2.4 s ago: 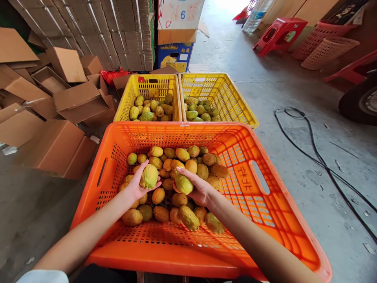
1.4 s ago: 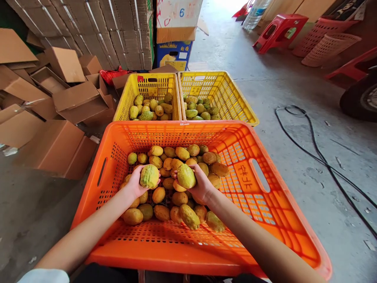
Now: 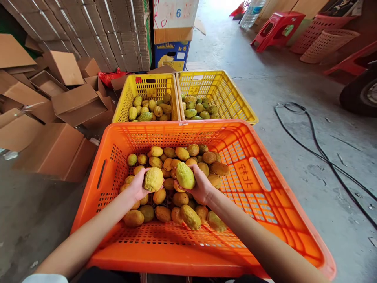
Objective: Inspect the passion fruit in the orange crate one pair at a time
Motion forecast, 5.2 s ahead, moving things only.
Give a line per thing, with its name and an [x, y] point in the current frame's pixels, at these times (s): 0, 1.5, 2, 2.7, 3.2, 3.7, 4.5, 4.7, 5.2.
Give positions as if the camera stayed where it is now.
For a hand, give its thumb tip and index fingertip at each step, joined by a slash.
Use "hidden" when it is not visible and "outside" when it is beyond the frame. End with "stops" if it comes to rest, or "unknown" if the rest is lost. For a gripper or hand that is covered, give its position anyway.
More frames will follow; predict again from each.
right hand: [185, 167]/[179, 167] [174, 170]/[178, 167] [177, 169]/[175, 170] [175, 168]/[174, 169] [179, 167]/[176, 169] [174, 169]/[177, 169] [180, 168]/[175, 171] [176, 167]/[178, 168] [180, 165]/[177, 168]

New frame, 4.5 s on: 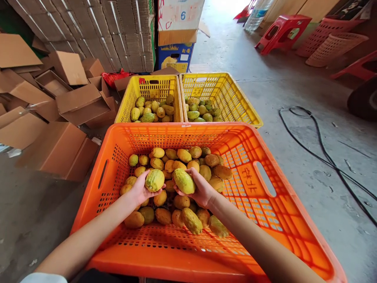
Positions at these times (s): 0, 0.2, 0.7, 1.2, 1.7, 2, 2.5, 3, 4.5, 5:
left hand: [151, 172]/[160, 175] [151, 171]/[160, 174] [158, 172]/[160, 173] [151, 169]/[159, 171] [157, 170]/[159, 173] [154, 169]/[159, 171] [148, 171]/[156, 171] [156, 172]/[156, 173] [150, 172]/[161, 174] [149, 166]/[151, 168]

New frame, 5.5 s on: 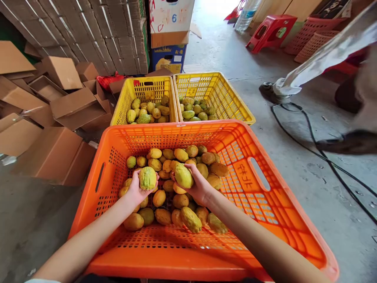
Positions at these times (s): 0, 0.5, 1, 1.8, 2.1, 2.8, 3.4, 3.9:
left hand: [143, 170]/[152, 169] [146, 167]/[150, 168] [142, 169]/[147, 168] [143, 168]/[145, 169] [143, 172]/[148, 169] [147, 169]/[148, 171] stops

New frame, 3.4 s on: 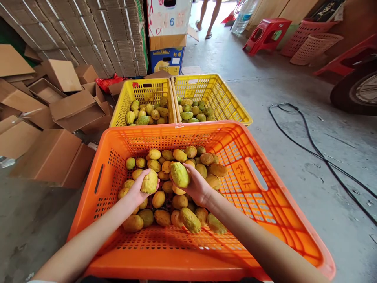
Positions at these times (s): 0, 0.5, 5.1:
right hand: [181, 163]/[175, 165] [178, 165]/[174, 166] [163, 263]/[164, 243]

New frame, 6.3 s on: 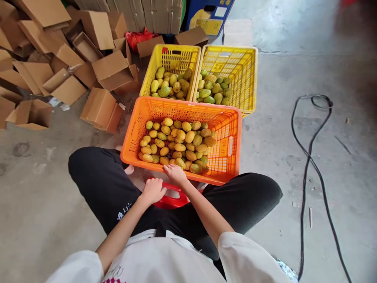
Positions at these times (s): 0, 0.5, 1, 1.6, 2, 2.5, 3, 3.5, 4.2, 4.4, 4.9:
smooth yellow passion fruit: hidden hidden hidden hidden hidden [146, 153] [150, 148] [151, 137] [155, 152] [158, 155] [160, 156]
round green passion fruit: hidden hidden hidden hidden hidden hidden [162, 157] [205, 153] [191, 155] [193, 156] [189, 157]
left hand: [165, 187]/[163, 184] [155, 169]/[156, 166] [158, 170]/[161, 168] [152, 159]/[151, 156] [151, 154]/[149, 152] [154, 152]/[144, 148] [158, 146]/[149, 143] [149, 133]/[153, 130] [157, 144]/[156, 145] [159, 147]/[159, 148] [161, 147]/[161, 149]
right hand: [166, 171]/[165, 170] [166, 171]/[166, 170] [166, 172]/[165, 167] [162, 161]/[163, 159] [153, 160]/[154, 158] unknown

